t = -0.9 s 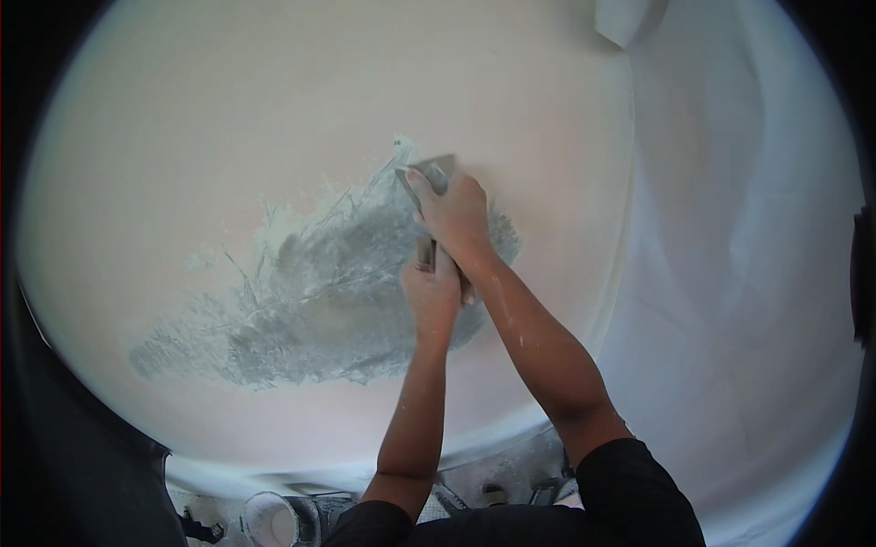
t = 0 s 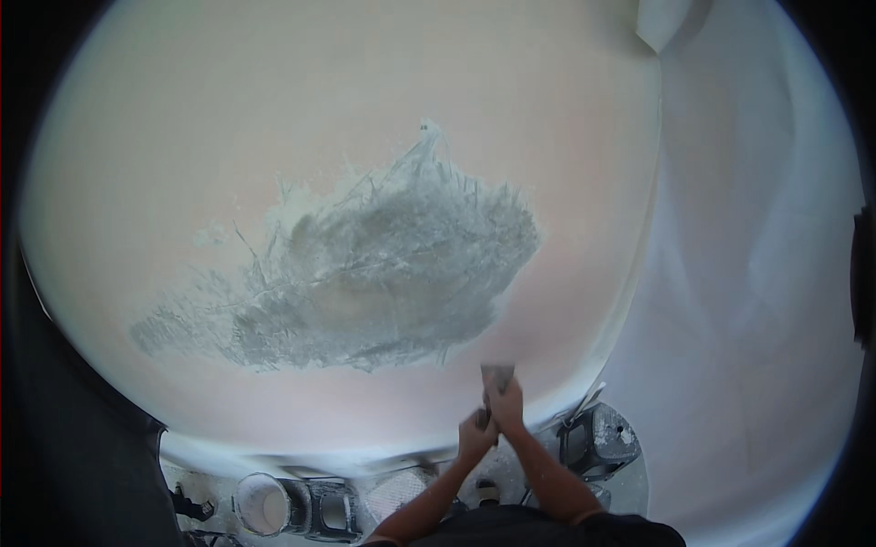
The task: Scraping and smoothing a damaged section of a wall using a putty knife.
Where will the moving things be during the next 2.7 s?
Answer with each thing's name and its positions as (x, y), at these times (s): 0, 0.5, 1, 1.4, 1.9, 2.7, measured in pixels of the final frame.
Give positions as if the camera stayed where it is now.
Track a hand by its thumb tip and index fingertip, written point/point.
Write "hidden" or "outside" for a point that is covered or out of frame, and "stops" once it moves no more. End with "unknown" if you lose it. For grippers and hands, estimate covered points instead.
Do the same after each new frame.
metal putty knife: (493, 391) (476, 288) (463, 207) (462, 202) (468, 200) (462, 192)
left hand: (490, 415)/(488, 424) (479, 323)/(477, 325) (481, 234)/(487, 258) (480, 232)/(487, 257) (488, 228)/(497, 246) (478, 225)/(487, 244)
right hand: (479, 377)/(485, 385) (471, 264)/(474, 276) (448, 181)/(462, 192) (451, 178)/(458, 195) (456, 174)/(464, 190) (449, 169)/(461, 186)

